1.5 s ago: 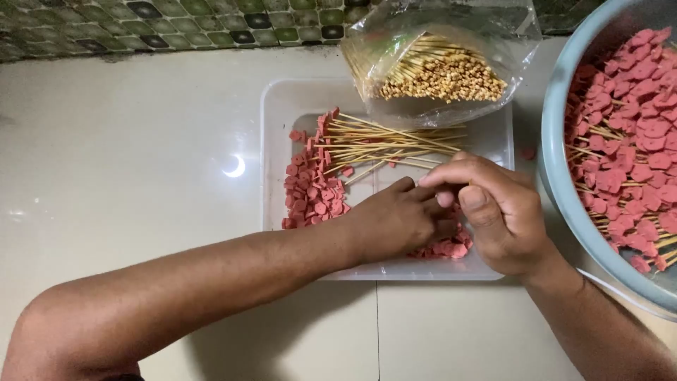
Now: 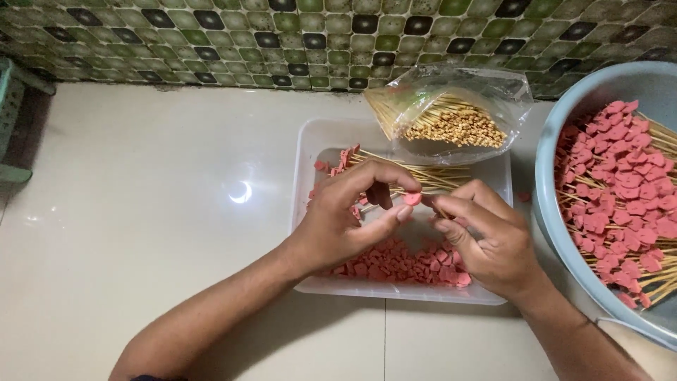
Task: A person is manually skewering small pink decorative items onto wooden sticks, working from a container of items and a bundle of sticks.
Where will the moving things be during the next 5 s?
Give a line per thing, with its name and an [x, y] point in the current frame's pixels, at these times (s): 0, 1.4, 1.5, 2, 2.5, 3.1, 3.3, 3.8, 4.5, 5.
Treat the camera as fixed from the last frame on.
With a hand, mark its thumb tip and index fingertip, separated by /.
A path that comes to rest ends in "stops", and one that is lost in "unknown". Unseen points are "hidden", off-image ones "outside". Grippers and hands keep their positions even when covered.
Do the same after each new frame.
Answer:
small pink flower-shaped piece: [413, 198] [418, 216] [418, 216] [418, 218] [419, 220] hidden hidden hidden hidden hidden
single wooden skewer: [440, 212] [434, 219] [435, 219] [434, 221] [436, 221] [452, 227] [453, 229] [412, 217] hidden hidden
left hand: [410, 207]/[414, 185] [421, 227]/[428, 207] [421, 227]/[428, 207] [423, 231]/[430, 200] [416, 223]/[422, 214] [436, 228]/[439, 227] [429, 220]/[431, 226] [397, 198]/[390, 212] [363, 161]/[364, 156] [355, 163]/[361, 156]
right hand: [435, 223]/[435, 202] [443, 222]/[439, 213] [440, 222]/[439, 212] [435, 225]/[434, 215] [435, 226]/[435, 218] [428, 233]/[429, 216] [426, 231]/[428, 218] [415, 227]/[415, 217] [429, 182]/[418, 179] [422, 182]/[412, 178]

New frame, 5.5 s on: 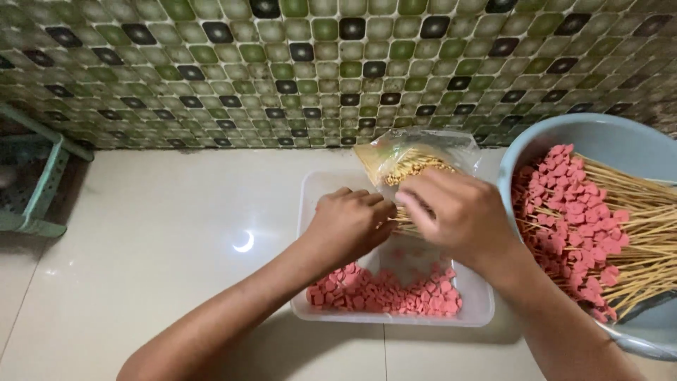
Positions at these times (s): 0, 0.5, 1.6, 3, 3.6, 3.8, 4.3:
bundle of wooden skewers: hidden hidden [407, 175] [415, 239] [420, 271] [402, 259] [381, 223]
left hand: [391, 222]/[382, 219] [405, 238]/[404, 214] [403, 198]/[401, 167] [419, 254]/[439, 248] [380, 223]/[397, 216] [383, 222]/[400, 211] [385, 213]/[390, 205]
right hand: [403, 200]/[402, 193] [397, 182]/[396, 174] [408, 168]/[403, 169] [385, 226]/[383, 202] [408, 288]/[395, 259] [399, 287]/[387, 265] [398, 252]/[379, 244]

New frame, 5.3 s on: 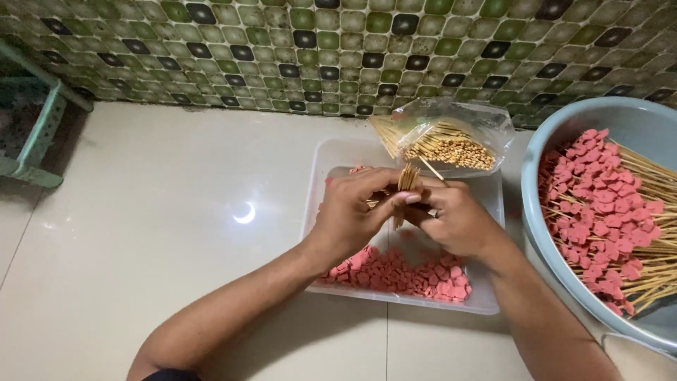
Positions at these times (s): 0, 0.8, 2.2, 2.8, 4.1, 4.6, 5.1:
bundle of wooden skewers: [404, 193] [407, 187] [420, 198] [417, 194] [406, 181] stops
left hand: [417, 195]/[418, 181] [421, 196]/[414, 190] [413, 216]/[411, 222] [410, 211]/[413, 218] [402, 199]/[409, 201] [398, 197]/[403, 203] [400, 203]/[401, 209]
right hand: [401, 215]/[399, 213] [407, 220]/[398, 215] [412, 203]/[417, 194] [420, 198]/[422, 191] [408, 187]/[406, 185] [421, 183]/[411, 186] [421, 186]/[411, 187]

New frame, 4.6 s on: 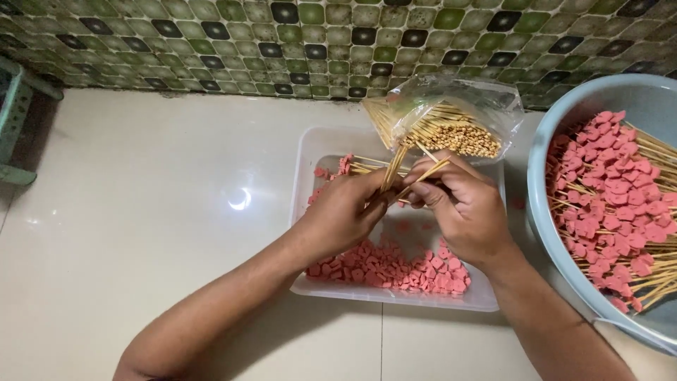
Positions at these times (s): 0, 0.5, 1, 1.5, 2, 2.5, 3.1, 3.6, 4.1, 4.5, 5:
bundle of wooden skewers: [400, 178] [404, 177] [406, 177] [404, 174] [399, 176] [388, 175] [388, 174] [395, 178] [402, 189] [394, 191] [395, 204]
left hand: [391, 194]/[397, 201] [394, 200]/[395, 206] [395, 198]/[392, 205] [392, 196]/[391, 204] [395, 194]/[403, 203] [391, 194]/[397, 194] [393, 190]/[398, 188] [398, 197]/[414, 183] [405, 205]/[414, 200] [403, 210]/[404, 207] [417, 225]/[416, 218]
right hand: [417, 178]/[405, 181] [417, 182]/[405, 183] [417, 185]/[410, 175] [411, 194]/[414, 163] [415, 191]/[413, 185] [425, 226]/[430, 214] [401, 205]/[408, 220] [399, 216]/[406, 223] [403, 224]/[402, 226] [400, 236]/[393, 224] [408, 250]/[401, 230]

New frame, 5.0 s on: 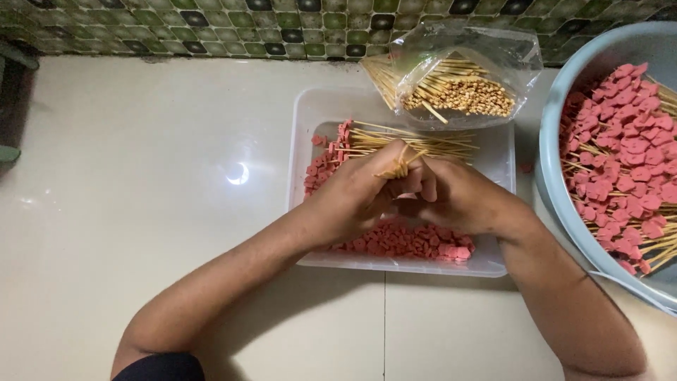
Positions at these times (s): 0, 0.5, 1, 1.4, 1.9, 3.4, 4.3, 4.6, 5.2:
bundle of wooden skewers: [399, 169] [417, 173] [422, 168] [403, 190] [392, 184] [399, 178] [412, 165] [419, 160] [429, 158]
small pink flower-shaped piece: hidden hidden hidden hidden hidden hidden hidden [402, 191] [377, 143]
left hand: [423, 190]/[423, 183] [430, 205]/[430, 193] [424, 193]/[418, 190] [377, 184]/[420, 216] [378, 164]/[403, 209] [345, 221]/[351, 228] [386, 218]/[385, 213] [389, 197]/[390, 188] [373, 151]/[370, 133]
right hand: [412, 218]/[405, 198] [416, 220]/[411, 208] [418, 215]/[419, 214] [396, 214]/[393, 224] [393, 195]/[395, 209] [413, 196]/[401, 191] [419, 186]/[403, 173] [422, 175]/[406, 162] [429, 182]/[425, 172]

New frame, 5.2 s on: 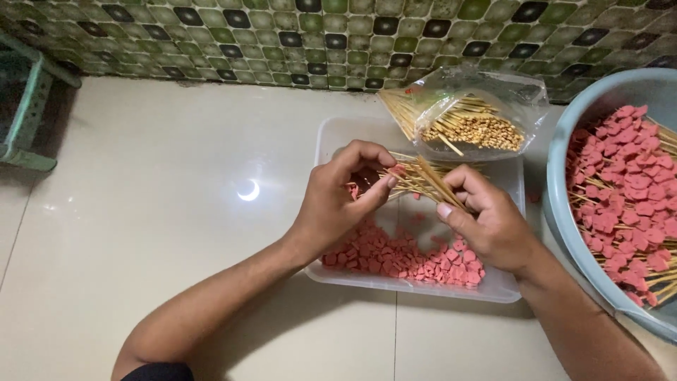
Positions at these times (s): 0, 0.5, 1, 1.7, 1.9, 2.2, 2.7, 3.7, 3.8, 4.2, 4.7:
bundle of wooden skewers: [441, 186] [445, 176] [447, 176] [445, 175] [442, 174] [444, 177] [435, 181] [426, 185] [426, 184] [430, 175] [426, 175]
left hand: [391, 179]/[389, 162] [389, 172]/[380, 160] [394, 176]/[388, 168] [393, 170]/[382, 164] [385, 168]/[389, 165] [389, 171]/[394, 164] [408, 186]/[399, 201] [384, 167]/[378, 171] [380, 168]/[374, 174] [372, 175]/[375, 168] [380, 217]/[390, 206]
right hand: [441, 209]/[437, 199] [447, 197]/[438, 198] [448, 195]/[440, 196] [448, 195]/[440, 198] [445, 196]/[439, 199] [442, 199]/[436, 202] [438, 198]/[440, 208] [444, 209]/[433, 177] [441, 210]/[425, 182] [439, 200]/[422, 183] [438, 194]/[428, 189]

